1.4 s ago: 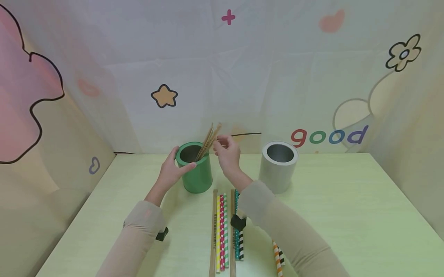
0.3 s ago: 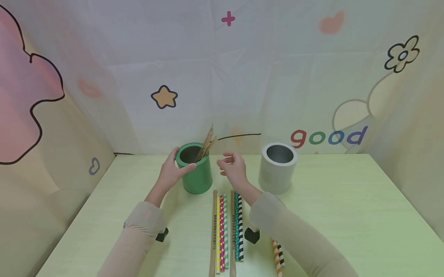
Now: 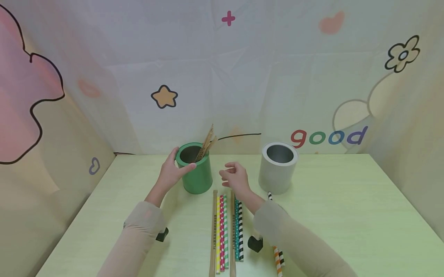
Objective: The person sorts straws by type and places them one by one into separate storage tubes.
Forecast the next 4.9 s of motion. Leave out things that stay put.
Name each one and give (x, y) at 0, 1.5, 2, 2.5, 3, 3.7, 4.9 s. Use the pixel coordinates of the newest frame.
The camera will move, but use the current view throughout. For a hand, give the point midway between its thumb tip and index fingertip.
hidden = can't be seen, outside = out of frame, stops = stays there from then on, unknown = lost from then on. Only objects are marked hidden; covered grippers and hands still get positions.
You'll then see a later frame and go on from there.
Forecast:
brown paper-wrapped straw: (232, 235) (235, 236) (235, 235) (235, 235) (237, 236) (237, 236) (243, 235)
teal polka-dot straw: (237, 226) (244, 229) (248, 229) (250, 228) (255, 231) stops
black and white striped straw: (241, 225) (249, 227) (254, 227) (264, 233) stops
right hand: (224, 166) (230, 196) (234, 199) (233, 201) (235, 201) stops

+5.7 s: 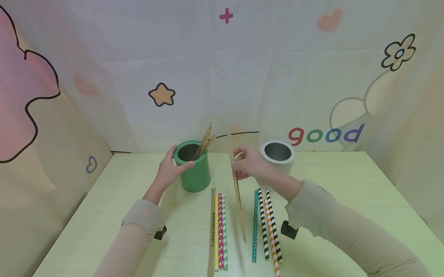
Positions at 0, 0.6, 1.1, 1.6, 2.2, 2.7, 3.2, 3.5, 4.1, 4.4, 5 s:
brown paper-wrapped straw: (237, 189) (227, 128) (209, 135) (208, 141) (206, 144) (206, 143) hidden hidden hidden hidden hidden
yellow striped straw: (216, 232) (216, 232) (216, 232) (216, 232) (216, 232) (216, 232) (216, 232) (216, 232) (216, 232) (223, 233) (235, 230)
red polka-dot straw: (221, 231) (221, 231) (221, 231) (221, 231) (221, 231) (221, 231) (221, 231) (221, 231) (221, 231) (227, 232) (240, 231)
mint green striped straw: (224, 232) (224, 232) (224, 232) (224, 232) (224, 232) (224, 232) (224, 232) (224, 232) (224, 232) (231, 233) (244, 232)
right hand: (233, 160) (233, 116) (218, 127) (212, 139) (206, 150) (208, 154) (204, 176) (201, 186) (198, 199) (203, 204) (216, 204)

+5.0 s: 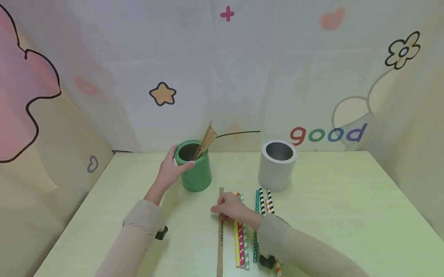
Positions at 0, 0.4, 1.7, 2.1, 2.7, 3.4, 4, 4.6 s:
brown paper-wrapped straw: (221, 232) (220, 231) (225, 226) (227, 227) (227, 224) (229, 197) (231, 141) (225, 131)
right hand: (217, 204) (219, 205) (223, 202) (222, 204) (222, 200) (228, 174) (237, 132) (229, 125)

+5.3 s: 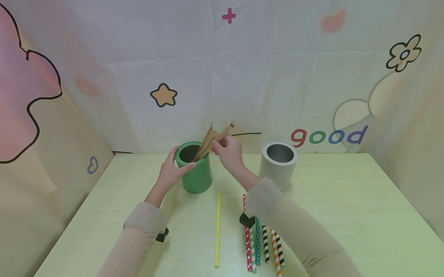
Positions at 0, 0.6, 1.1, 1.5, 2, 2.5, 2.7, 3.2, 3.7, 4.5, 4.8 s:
yellow striped straw: (218, 230) (218, 230) (218, 230) (218, 230) (218, 230) (218, 230) (218, 230) (218, 230) (218, 230) (160, 229) (160, 229)
right hand: (216, 141) (204, 155) (206, 157) (210, 164) (221, 169) (240, 172) (248, 173) (271, 163) (290, 152) stops

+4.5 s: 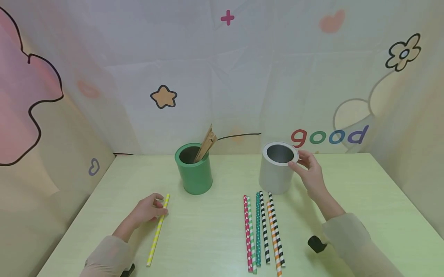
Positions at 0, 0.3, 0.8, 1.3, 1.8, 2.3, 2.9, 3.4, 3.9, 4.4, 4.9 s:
yellow striped straw: (158, 229) (158, 230) (158, 229) (156, 229) (156, 230) (166, 227) (183, 219) (202, 196) (222, 157) (236, 138) (252, 131)
left hand: (173, 200) (173, 200) (172, 200) (172, 201) (174, 202) (184, 198) (197, 190) (206, 172) (216, 142) (227, 126) (244, 122)

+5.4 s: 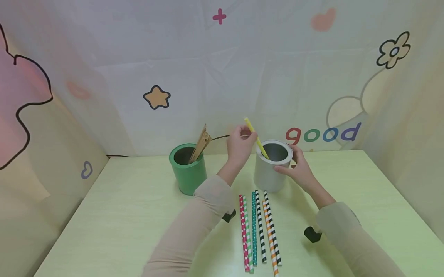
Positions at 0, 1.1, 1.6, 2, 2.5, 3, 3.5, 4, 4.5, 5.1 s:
red polka-dot straw: (243, 233) (243, 233) (243, 233) (243, 233) (243, 233) (243, 234) (238, 236) (227, 233) stops
left hand: (253, 132) (256, 146) (248, 160) (244, 175) (244, 192) (245, 202) (241, 204) (238, 204) stops

